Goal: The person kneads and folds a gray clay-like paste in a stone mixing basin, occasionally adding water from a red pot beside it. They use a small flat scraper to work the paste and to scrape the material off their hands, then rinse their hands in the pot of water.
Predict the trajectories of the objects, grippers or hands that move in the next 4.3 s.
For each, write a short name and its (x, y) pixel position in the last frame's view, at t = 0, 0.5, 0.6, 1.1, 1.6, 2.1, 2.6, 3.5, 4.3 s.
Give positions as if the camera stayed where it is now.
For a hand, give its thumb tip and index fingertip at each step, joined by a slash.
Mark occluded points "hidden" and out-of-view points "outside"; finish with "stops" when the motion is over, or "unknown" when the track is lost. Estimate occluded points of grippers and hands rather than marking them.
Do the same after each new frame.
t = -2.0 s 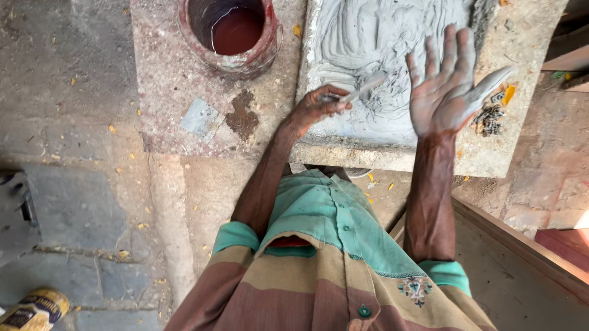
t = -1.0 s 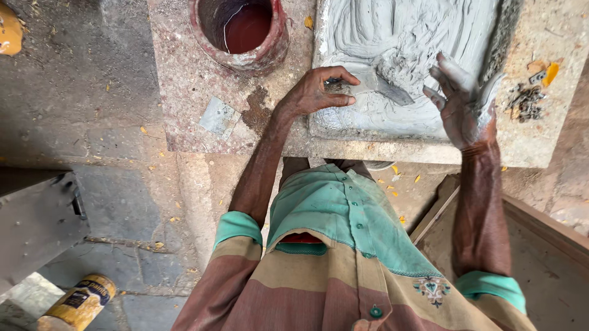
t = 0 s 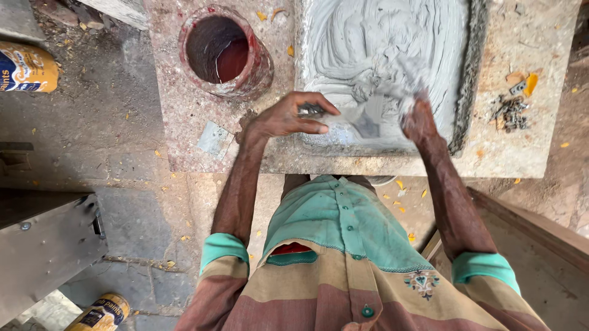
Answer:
flat metal scraper: (352, 112) (325, 96) (320, 94) (392, 108) (398, 159) (380, 116) (375, 159) (398, 132) (383, 146)
left hand: (327, 132)/(334, 114) (309, 122)/(307, 100) (311, 120)/(307, 96) (346, 108)/(364, 112) (343, 161)/(366, 158) (329, 114)/(353, 121) (334, 131)/(351, 155) (355, 124)/(374, 129) (354, 166)/(360, 139)
right hand: (406, 94)/(402, 83) (476, 23)/(421, 5) (462, 39)/(401, 29) (466, 107)/(390, 70) (451, 115)/(395, 80) (471, 118)/(421, 77) (402, 160)/(395, 136) (454, 131)/(401, 109) (474, 94)/(446, 53)

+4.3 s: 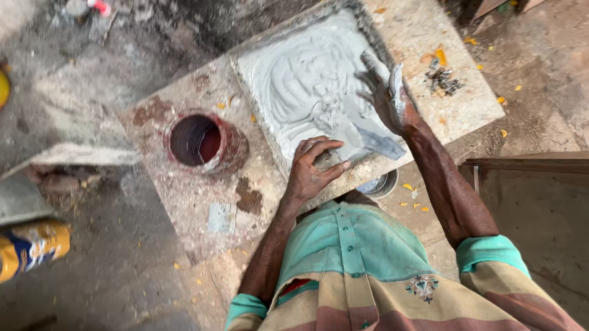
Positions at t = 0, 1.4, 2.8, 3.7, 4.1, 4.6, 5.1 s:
flat metal scraper: (359, 140) (345, 136) (311, 129) (330, 137) (320, 138) (327, 147) (296, 122)
left hand: (346, 168)/(338, 144) (336, 167)/(331, 142) (312, 156)/(306, 143) (330, 161)/(320, 149) (318, 160)/(309, 148) (320, 167)/(318, 153) (294, 145)/(292, 133)
right hand: (399, 70)/(365, 58) (393, 97)/(337, 101) (357, 123)/(369, 86) (360, 108)/(385, 80) (346, 132)/(356, 100) (355, 147)/(352, 120) (368, 133)/(337, 100)

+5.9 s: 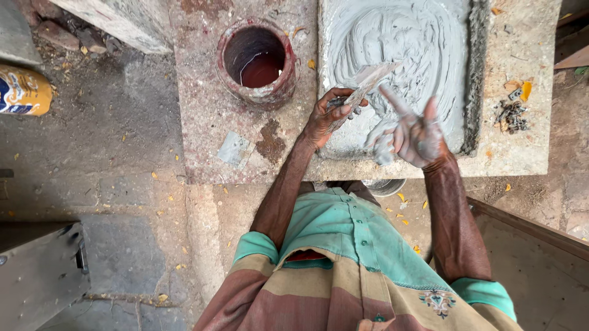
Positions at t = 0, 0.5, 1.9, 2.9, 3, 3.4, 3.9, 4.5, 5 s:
flat metal scraper: (364, 87) (374, 96) (370, 114) (358, 115) (358, 104) (368, 107) (370, 127) (373, 122) (344, 98)
left hand: (346, 112)/(352, 94) (360, 120)/(371, 99) (361, 140)/(352, 124) (348, 132)/(347, 123) (346, 125)/(344, 116) (360, 134)/(352, 118) (357, 143)/(354, 130) (363, 147)/(354, 128) (344, 116)/(333, 105)
right hand: (446, 98)/(384, 88) (453, 77)/(392, 65) (393, 105)/(409, 87) (369, 149)/(382, 106) (370, 149)/(382, 104) (373, 127)/(398, 101) (365, 136)/(379, 107) (365, 128)/(372, 109) (353, 137)/(369, 95)

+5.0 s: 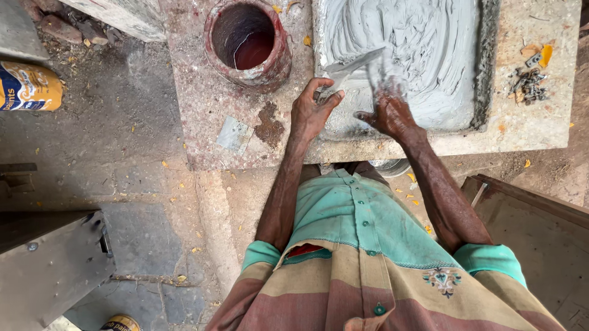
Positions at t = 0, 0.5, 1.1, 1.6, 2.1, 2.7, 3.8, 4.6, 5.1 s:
flat metal scraper: (342, 74) (352, 93) (360, 91) (334, 68) (357, 86) (321, 52) (334, 71) (355, 89) (349, 91)
left hand: (343, 94)/(332, 82) (354, 117)/(338, 103) (361, 115)/(347, 99) (331, 93)/(322, 81) (350, 93)/(359, 68) (317, 79)/(317, 60) (332, 92)/(319, 82) (346, 110)/(341, 95) (340, 107)/(340, 98)
right hand: (355, 116)/(370, 68) (387, 83)/(419, 61) (366, 104)/(381, 80) (363, 109)/(387, 61) (432, 18)/(362, 13) (375, 66)/(380, 36) (387, 95)/(370, 67) (370, 112)/(369, 84) (355, 130)/(350, 112)

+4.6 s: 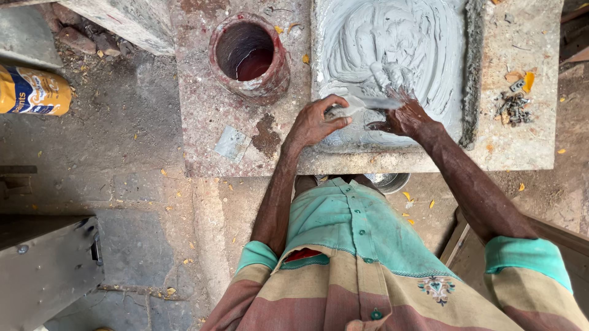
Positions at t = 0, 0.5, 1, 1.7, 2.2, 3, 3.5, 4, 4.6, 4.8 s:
flat metal scraper: (359, 104) (352, 106) (370, 110) (332, 84) (347, 92) (357, 90) (354, 88) (352, 75) (365, 103) (370, 108)
left hand: (349, 123)/(345, 109) (343, 121)/(343, 113) (356, 132)/(351, 115) (323, 98)/(326, 87) (341, 107)/(345, 93) (348, 107)/(355, 90) (341, 108)/(348, 90) (343, 92)/(350, 72) (354, 129)/(348, 108) (357, 132)/(352, 112)
right hand: (371, 127)/(370, 101) (357, 143)/(352, 125) (366, 137)/(365, 108) (443, 84)/(403, 53) (414, 70)/(386, 47) (445, 57)/(392, 41) (464, 51)/(412, 29) (438, 64)/(385, 45) (379, 135)/(374, 96) (375, 135)/(369, 91)

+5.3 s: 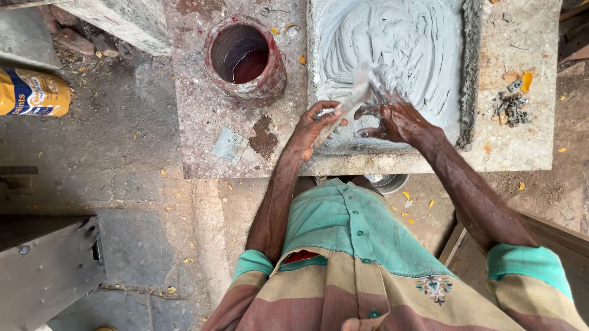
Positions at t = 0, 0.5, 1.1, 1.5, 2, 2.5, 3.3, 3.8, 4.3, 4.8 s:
flat metal scraper: (350, 101) (364, 100) (347, 83) (351, 81) (336, 79) (358, 101) (357, 98) (334, 80) (359, 92) (340, 85)
left hand: (337, 115)/(338, 107) (356, 122)/(346, 106) (342, 104)/(330, 92) (350, 105)/(338, 90) (335, 98)/(324, 83) (346, 119)/(343, 106) (354, 118)/(344, 103) (327, 98)/(322, 91) (351, 107)/(355, 92) (335, 103)/(335, 87)
right hand: (358, 140)/(356, 118) (367, 119)/(367, 90) (368, 119)/(357, 86) (362, 112)/(363, 94) (359, 126)/(350, 94) (358, 133)/(358, 111) (358, 132)/(366, 111) (354, 135)/(349, 110) (456, 32)/(403, 12) (431, 56)/(383, 40)

